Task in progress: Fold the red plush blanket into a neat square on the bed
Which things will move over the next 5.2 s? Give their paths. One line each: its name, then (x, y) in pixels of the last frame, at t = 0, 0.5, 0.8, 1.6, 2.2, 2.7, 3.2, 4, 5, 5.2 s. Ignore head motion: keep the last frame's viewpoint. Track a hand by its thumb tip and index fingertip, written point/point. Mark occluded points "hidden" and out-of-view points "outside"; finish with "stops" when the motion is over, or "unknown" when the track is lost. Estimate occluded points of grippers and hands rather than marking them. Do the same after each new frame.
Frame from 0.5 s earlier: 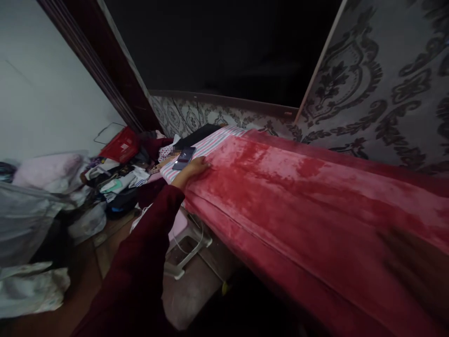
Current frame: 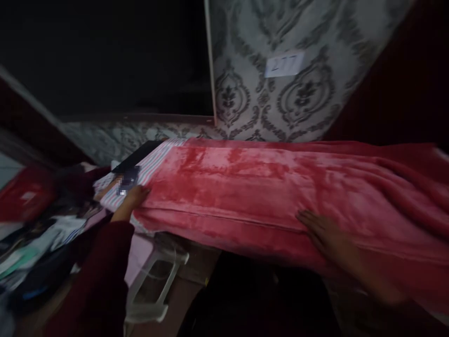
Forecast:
red plush blanket: (284, 195) (258, 186) (280, 184) (273, 179) (290, 175) (275, 174) (278, 180) (273, 184) (275, 178) (277, 179)
right hand: (308, 231)/(295, 217) (306, 227)/(295, 212) outside unknown

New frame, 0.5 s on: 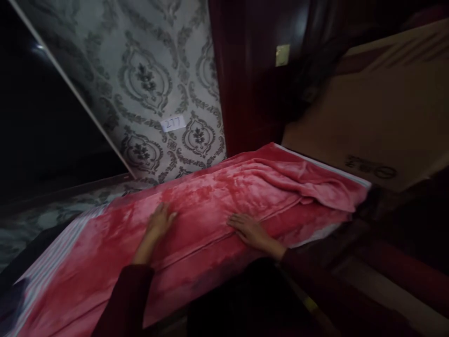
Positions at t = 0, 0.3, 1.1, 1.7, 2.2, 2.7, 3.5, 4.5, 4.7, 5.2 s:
red plush blanket: (193, 220) (205, 209) (206, 206) (209, 199) (195, 205) (198, 209) (196, 214) (195, 209) (196, 209) (217, 200)
left hand: (178, 208)/(175, 199) (200, 204)/(195, 196) (197, 207)/(193, 199) (196, 207)/(193, 200) (223, 207)/(220, 200) (233, 198)/(235, 190) (228, 197)/(226, 191) (229, 190)/(227, 184) (229, 190)/(226, 184) (261, 125)/(257, 113)
right hand: (236, 232)/(225, 225) (307, 186)/(299, 181) unknown

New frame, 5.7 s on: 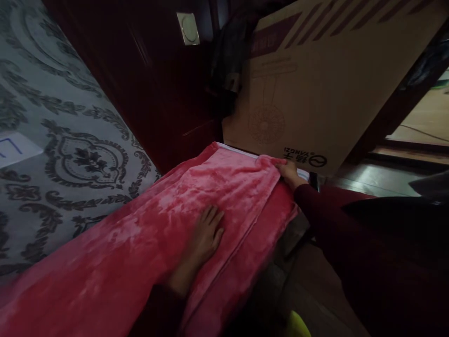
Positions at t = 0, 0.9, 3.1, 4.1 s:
left hand: (221, 230)/(225, 215) (219, 228)/(224, 217) (226, 234)/(228, 217) (214, 228)/(212, 211)

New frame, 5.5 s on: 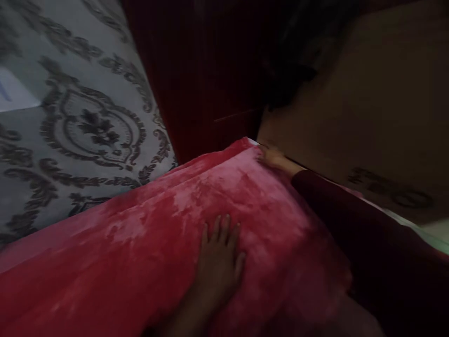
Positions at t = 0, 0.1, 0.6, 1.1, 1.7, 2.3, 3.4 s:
red plush blanket: (161, 262) (157, 252) (159, 259) (147, 270) (180, 257) (208, 246) (220, 235)
left hand: (237, 252)/(238, 225) (236, 248)/(237, 223) (248, 260)/(255, 237) (245, 257)/(249, 233) (239, 179)/(236, 170) (237, 157)/(232, 159) (259, 157)/(253, 150)

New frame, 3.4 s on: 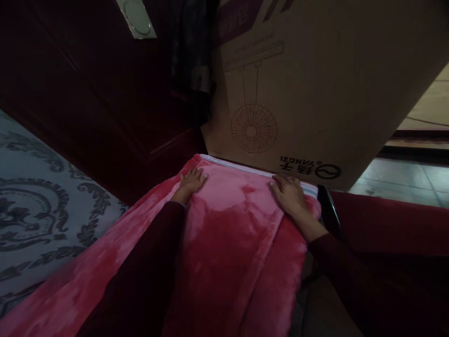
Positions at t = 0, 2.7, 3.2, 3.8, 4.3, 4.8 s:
red plush blanket: (182, 276) outside outside outside outside outside
left hand: (207, 175)/(204, 169) outside unknown

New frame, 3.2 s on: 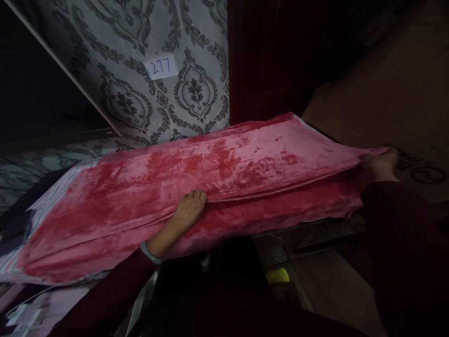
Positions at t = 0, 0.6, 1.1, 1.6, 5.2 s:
red plush blanket: (186, 180) (190, 183) (196, 188) (198, 183) (210, 170)
left hand: (198, 201)/(202, 202) (203, 210)/(208, 197) (190, 173)/(187, 163) (189, 173)/(186, 164) (198, 137)/(196, 141)

